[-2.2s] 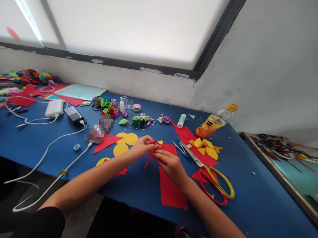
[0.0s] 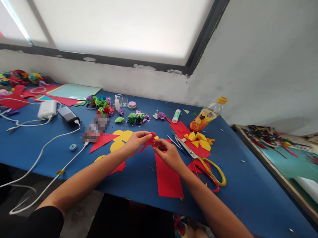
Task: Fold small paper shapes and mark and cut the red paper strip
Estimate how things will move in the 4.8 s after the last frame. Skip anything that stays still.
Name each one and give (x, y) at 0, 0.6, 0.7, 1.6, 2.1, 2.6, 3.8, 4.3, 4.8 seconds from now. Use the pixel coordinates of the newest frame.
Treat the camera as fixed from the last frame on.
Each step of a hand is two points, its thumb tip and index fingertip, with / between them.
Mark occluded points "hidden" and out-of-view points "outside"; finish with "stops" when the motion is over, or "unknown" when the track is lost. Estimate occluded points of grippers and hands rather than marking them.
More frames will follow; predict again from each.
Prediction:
narrow red paper strip: (151, 139) (151, 140) (150, 140) (152, 136) (151, 137) (152, 127) (150, 134) (148, 138) (150, 141)
left hand: (154, 135)/(154, 135) (153, 133)/(150, 132) (152, 133)/(149, 131) (154, 135)/(152, 137) (158, 144)/(155, 140) (149, 134)/(147, 132) (154, 135)/(150, 137) (149, 137)/(149, 135) (153, 140)/(152, 138)
right hand: (153, 147)/(152, 143) (150, 149)/(152, 146) (150, 148)/(152, 147) (154, 144)/(154, 144) (158, 141)/(157, 140) (163, 139)/(162, 137) (156, 147)/(153, 147) (153, 149)/(149, 149) (159, 141)/(157, 139)

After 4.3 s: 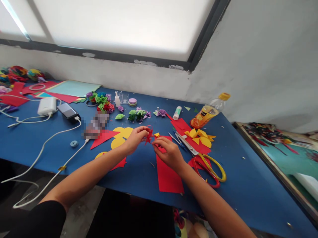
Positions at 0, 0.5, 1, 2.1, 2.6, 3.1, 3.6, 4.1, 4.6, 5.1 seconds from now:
narrow red paper strip: (149, 134) (151, 138) (153, 141) (154, 138) (155, 138) (156, 137) (155, 137) (154, 136) (151, 132) (149, 133)
left hand: (150, 133)/(150, 132) (154, 136)/(153, 135) (157, 143)/(156, 141) (157, 140)/(155, 136) (152, 136)/(151, 136) (156, 139)/(157, 135) (154, 135)/(153, 136) (154, 132)/(152, 133) (148, 126)/(147, 128) (146, 123)/(143, 126)
right hand: (154, 145)/(150, 145) (160, 137)/(158, 136) (157, 139)/(155, 139) (158, 141)/(155, 134) (157, 141)/(156, 137) (157, 140)/(157, 134) (152, 146)/(155, 134) (151, 146)/(154, 135) (151, 145)/(152, 138) (150, 148)/(150, 142)

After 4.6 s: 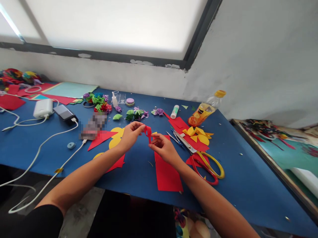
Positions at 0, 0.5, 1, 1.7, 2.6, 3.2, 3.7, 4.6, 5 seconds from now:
narrow red paper strip: (149, 131) (146, 132) (150, 140) (149, 140) (150, 139) (150, 140) (149, 140) (153, 141) (153, 141)
left hand: (145, 125)/(144, 127) (143, 123)/(141, 125) (152, 132)/(149, 134) (151, 132)/(149, 133) (152, 133)/(150, 135) (151, 134)/(150, 135) (151, 133)/(150, 135) stops
right hand: (148, 144)/(149, 137) (148, 147)/(148, 141) (150, 140)/(152, 133) (151, 141)/(152, 137) (150, 141)/(151, 138) (150, 141)/(150, 138) (149, 143)/(147, 140) (152, 139)/(153, 134) (153, 137)/(154, 135)

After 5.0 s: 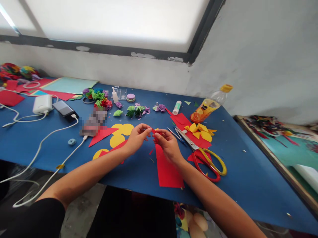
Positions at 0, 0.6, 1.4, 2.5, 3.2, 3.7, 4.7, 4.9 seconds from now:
narrow red paper strip: (155, 138) (154, 137) (158, 135) (158, 135) (149, 146) (151, 144) (152, 135) (152, 137)
left hand: (153, 128)/(150, 130) (151, 126)/(148, 128) (159, 139)/(158, 138) (153, 131)/(151, 133) (157, 137)/(155, 139) (155, 133)/(154, 136) (150, 124)/(148, 126) (150, 125)/(148, 127)
right hand: (156, 133)/(156, 131) (154, 134)/(154, 132) (161, 129)/(162, 129) (157, 133)/(156, 132) (149, 146)/(148, 146) (149, 148)/(147, 147) (152, 139)/(152, 136) (151, 141)/(151, 139)

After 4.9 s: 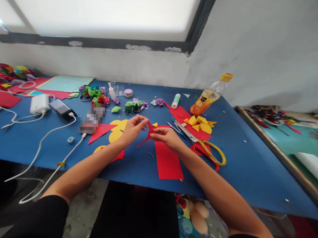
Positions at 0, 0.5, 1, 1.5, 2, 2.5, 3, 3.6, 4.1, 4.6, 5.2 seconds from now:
narrow red paper strip: (150, 131) (150, 131) (157, 123) (157, 124) (156, 124) (152, 136) (154, 128) stops
left hand: (148, 119)/(146, 122) (149, 119)/(147, 121) (155, 132)/(152, 136) (154, 133)/(149, 137) (154, 130)/(151, 132) (152, 127)/(150, 127) (150, 124)/(148, 122) (152, 128)/(150, 131) (152, 131)/(153, 131) (152, 132)/(154, 132) (152, 129)/(153, 130)
right hand: (149, 135)/(150, 133) (150, 135)/(150, 134) (155, 127)/(155, 127) (156, 126)/(155, 125) (155, 128)/(153, 126) (151, 133)/(150, 132) (154, 132)/(153, 125) (153, 131)/(152, 127) (150, 134)/(156, 130) (151, 133)/(157, 131) (153, 132)/(159, 131)

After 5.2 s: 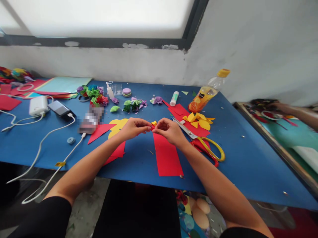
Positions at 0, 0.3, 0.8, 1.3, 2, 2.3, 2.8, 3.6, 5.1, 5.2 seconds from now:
narrow red paper strip: (153, 128) (152, 127) (152, 126) (151, 126) (151, 126) (151, 125) (151, 126) (151, 125) (150, 125) (147, 124)
left hand: (151, 127)/(152, 128) (151, 129)/(152, 126) (152, 128)/(151, 123) (151, 127)/(151, 127) (150, 126)/(151, 127) (151, 126)/(151, 126) (150, 127)/(150, 127) (152, 127)/(150, 128) (149, 124)/(150, 124) (147, 119)/(149, 122)
right hand: (151, 130)/(158, 128) (151, 131)/(155, 128) (150, 128)/(150, 125) (151, 128)/(151, 124) (152, 126)/(153, 125) stops

